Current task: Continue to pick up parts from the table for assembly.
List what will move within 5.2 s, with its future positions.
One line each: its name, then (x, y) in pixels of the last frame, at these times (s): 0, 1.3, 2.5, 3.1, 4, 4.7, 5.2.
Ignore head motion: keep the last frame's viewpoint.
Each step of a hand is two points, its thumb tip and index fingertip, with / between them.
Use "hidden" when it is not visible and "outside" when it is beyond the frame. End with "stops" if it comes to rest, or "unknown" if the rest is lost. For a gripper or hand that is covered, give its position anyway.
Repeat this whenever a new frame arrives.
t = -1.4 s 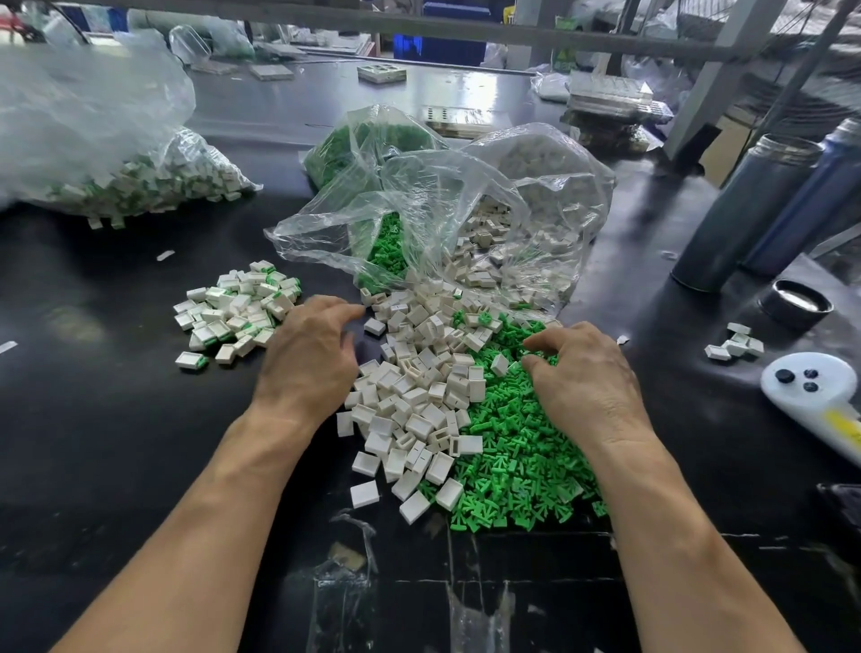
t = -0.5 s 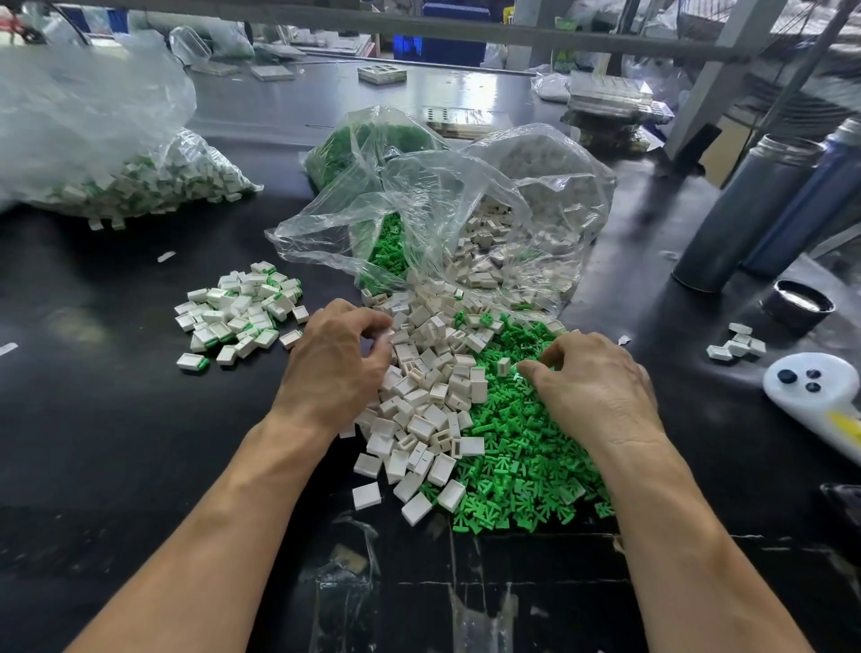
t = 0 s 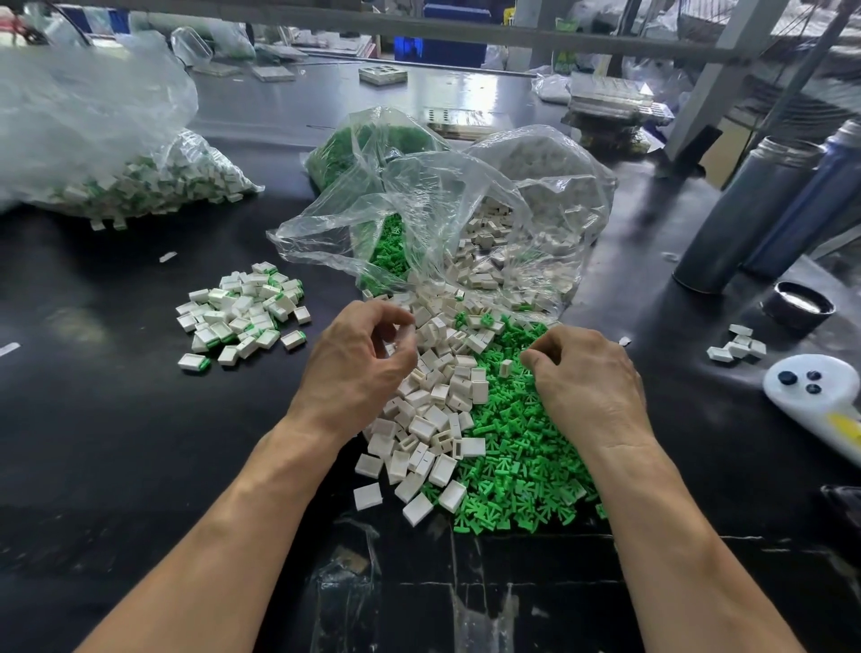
white plastic housing: (402, 333) (444, 321) (450, 345) (450, 334) (442, 336) (443, 348) (451, 346)
green plastic clip: hidden (463, 326) (465, 333) (460, 330) (453, 335) (449, 349) (445, 359)
left hand: (416, 333)/(413, 317) (438, 326)/(438, 319) (468, 363)/(455, 329) (459, 341)/(456, 332) (441, 345)/(444, 336) (426, 362)/(444, 348) (434, 363)/(447, 355)
right hand: (524, 342)/(530, 351) (470, 332)/(460, 306) (469, 335)/(470, 333) (469, 326)/(476, 323) (460, 341)/(461, 335) (462, 355)/(460, 349) (458, 367)/(456, 358)

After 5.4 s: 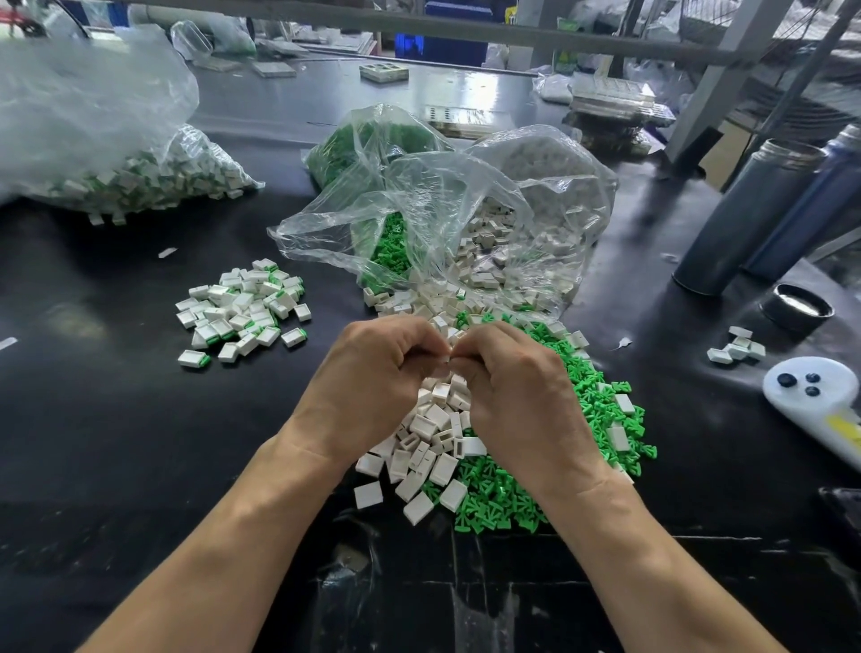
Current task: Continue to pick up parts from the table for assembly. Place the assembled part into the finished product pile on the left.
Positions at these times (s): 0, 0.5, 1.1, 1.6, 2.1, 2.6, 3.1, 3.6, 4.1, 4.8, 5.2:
white plastic housing: (456, 344) (464, 342) (474, 341) (472, 336) (474, 336) (470, 338) (464, 326) (454, 334) (454, 335) (405, 329) (368, 329)
green plastic clip: (455, 353) (476, 340) (482, 338) (479, 334) (476, 330) (474, 327) (472, 324) (464, 325) (466, 329) (360, 336) (322, 339)
left hand: (437, 361)/(449, 356) (467, 350)/(465, 344) (477, 349)/(483, 347) (473, 347)/(479, 341) (478, 345)/(483, 343) (471, 346)/(481, 344) (472, 334)/(472, 332) (473, 345)/(459, 320) (467, 345)/(462, 327) (421, 336)/(416, 313) (320, 337)/(318, 326)
right hand: (458, 363)/(457, 357) (497, 296)/(439, 365) (499, 299)/(440, 348) (496, 302)/(436, 328) (494, 303)/(438, 360) (494, 312)/(443, 358) (491, 289)/(449, 357) (468, 327)/(467, 327) (475, 321)/(470, 337) (490, 321)/(485, 329) (521, 326)/(519, 338)

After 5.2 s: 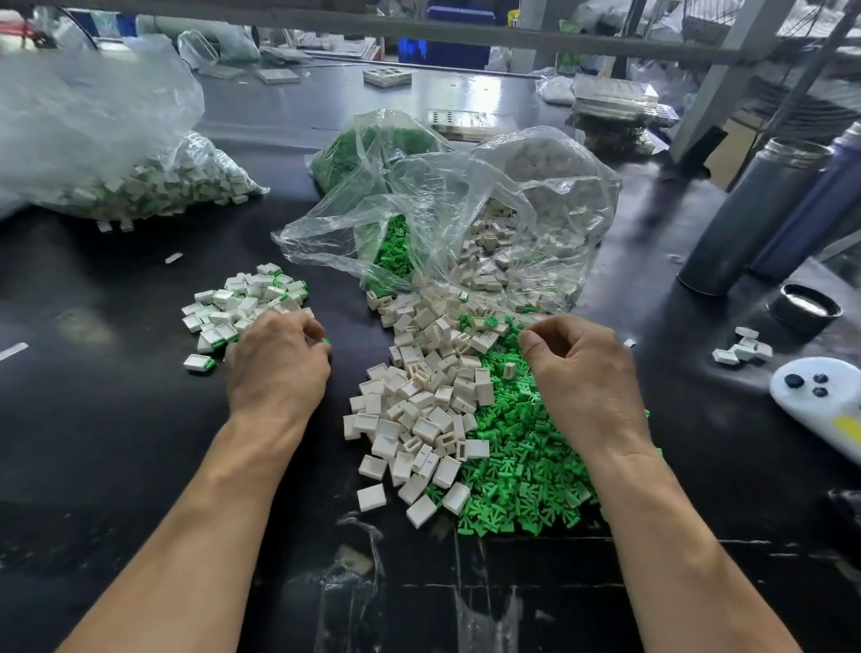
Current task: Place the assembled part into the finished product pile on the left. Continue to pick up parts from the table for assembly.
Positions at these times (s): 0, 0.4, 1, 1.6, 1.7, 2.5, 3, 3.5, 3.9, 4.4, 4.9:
white plastic housing: (370, 332) (334, 333) (282, 333) stops
green plastic clip: (326, 342) (313, 337) (291, 328) stops
white plastic housing: hidden hidden hidden (412, 325) (421, 322) (451, 334) (452, 338) (455, 343) (450, 347) (451, 338) (447, 340)
green plastic clip: hidden hidden hidden hidden (497, 328) (478, 326) (468, 333) (466, 334) (465, 342) stops
left hand: (324, 340)/(321, 329) (343, 331)/(340, 318) (402, 350)/(397, 352) (418, 332)/(418, 313) (424, 335)/(423, 311) (459, 345)/(458, 322) (460, 351)/(458, 333) (463, 350)/(461, 332) (454, 356)/(460, 339) (456, 346)/(452, 337) (454, 349)/(453, 336)
right hand: (523, 328)/(522, 340) (544, 346)/(543, 350) (524, 367)/(524, 374) (513, 333)/(510, 323) (499, 335)/(497, 320) (487, 335)/(476, 315) (477, 330)/(474, 325) (472, 334)/(472, 329) (469, 348)/(468, 346) (466, 340)/(467, 336) (469, 348)/(459, 339)

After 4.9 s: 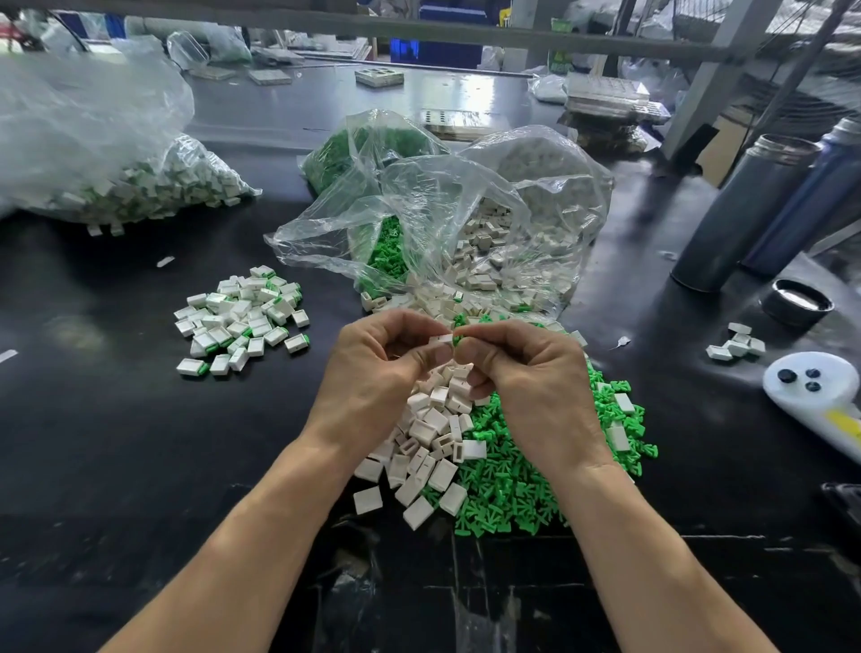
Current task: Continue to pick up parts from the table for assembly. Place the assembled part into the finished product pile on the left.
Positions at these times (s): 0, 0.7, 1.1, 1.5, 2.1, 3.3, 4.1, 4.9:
white plastic housing: (441, 341) (482, 344) (487, 341) (479, 340) (479, 335) hidden (292, 334) hidden
green plastic clip: (455, 341) (489, 342) (491, 336) hidden hidden hidden hidden hidden
left hand: (449, 350)/(447, 337) (483, 354)/(484, 348) (489, 351)/(488, 343) (484, 347)/(483, 339) (482, 344)/(481, 337) (357, 332)/(356, 326) (307, 330)/(303, 319) (368, 363)/(386, 358)
right hand: (463, 348)/(453, 339) (498, 305)/(457, 373) (507, 312)/(446, 345) (506, 308)/(445, 348) (501, 304)/(444, 344) (497, 321)/(496, 348) (512, 363)/(518, 369) (504, 380)/(519, 379)

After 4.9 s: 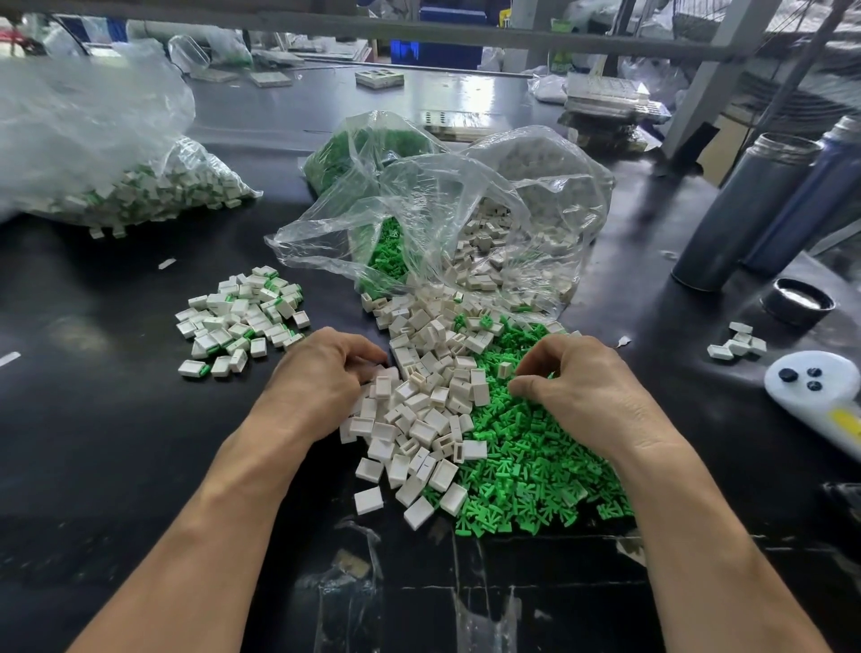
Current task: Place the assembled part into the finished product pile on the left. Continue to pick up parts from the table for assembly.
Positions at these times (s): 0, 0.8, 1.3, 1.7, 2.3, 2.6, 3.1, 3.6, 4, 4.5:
white plastic housing: hidden (382, 350) (449, 336) (447, 336) (448, 339) (445, 345) (447, 351) (453, 356) (451, 335) (486, 349)
green plastic clip: hidden hidden (464, 329) (462, 333) (458, 337) (454, 345) (457, 341) (459, 336) (461, 333) (494, 347)
left hand: (369, 363)/(387, 359) (381, 348)/(383, 343) (444, 344)/(448, 331) (447, 341)/(448, 330) (456, 349)/(451, 340) (452, 357)/(448, 347) (443, 364)/(449, 351) (446, 368)/(454, 358) (456, 342)/(450, 330) (493, 358)/(489, 346)
right hand: (505, 380)/(519, 379) (495, 338)/(499, 331) (475, 334)/(472, 331) (464, 340)/(468, 333) (465, 340)/(464, 338) (460, 352)/(460, 344) (459, 357)/(457, 354) (460, 362)/(456, 358) (504, 300)/(468, 334) (496, 312)/(441, 342)

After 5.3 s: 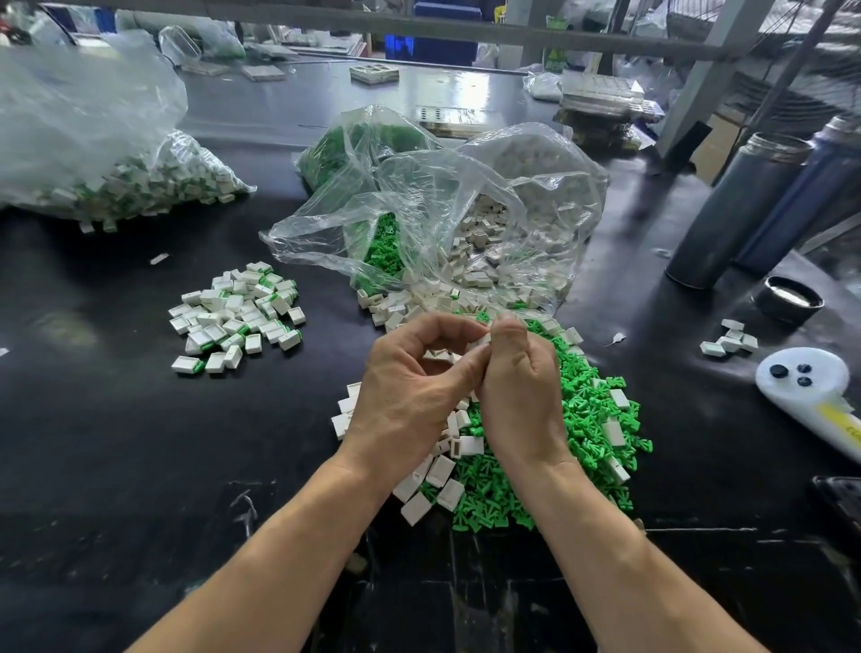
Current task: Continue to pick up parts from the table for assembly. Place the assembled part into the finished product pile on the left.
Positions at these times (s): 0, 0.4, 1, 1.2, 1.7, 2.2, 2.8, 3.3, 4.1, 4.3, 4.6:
white plastic housing: (483, 339) (451, 321) hidden hidden hidden (269, 343) stops
green plastic clip: (470, 326) (459, 318) (353, 340) (332, 345) (303, 339) (280, 342) stops
white plastic housing: hidden hidden hidden hidden hidden hidden hidden (395, 368) (436, 329) (441, 331) (442, 338)
green plastic clip: hidden hidden hidden hidden hidden hidden hidden (499, 335) (452, 326) stops
left hand: (487, 349)/(483, 341) (461, 333)/(451, 323) (393, 338)/(383, 332) (335, 340)/(330, 340) (300, 337)/(292, 334) (381, 352)/(384, 359) (397, 363)/(395, 370) (402, 362)/(405, 360) (433, 339)/(433, 316) (441, 340)/(448, 310) (445, 344)/(452, 308)
right hand: (503, 306)/(441, 332) (475, 306)/(461, 317) (491, 314)/(484, 337) (503, 316)/(499, 346) (535, 334)/(534, 349) (502, 353)/(508, 345) (516, 339)/(521, 338) (503, 331)/(500, 319) (460, 337)/(459, 326) stops

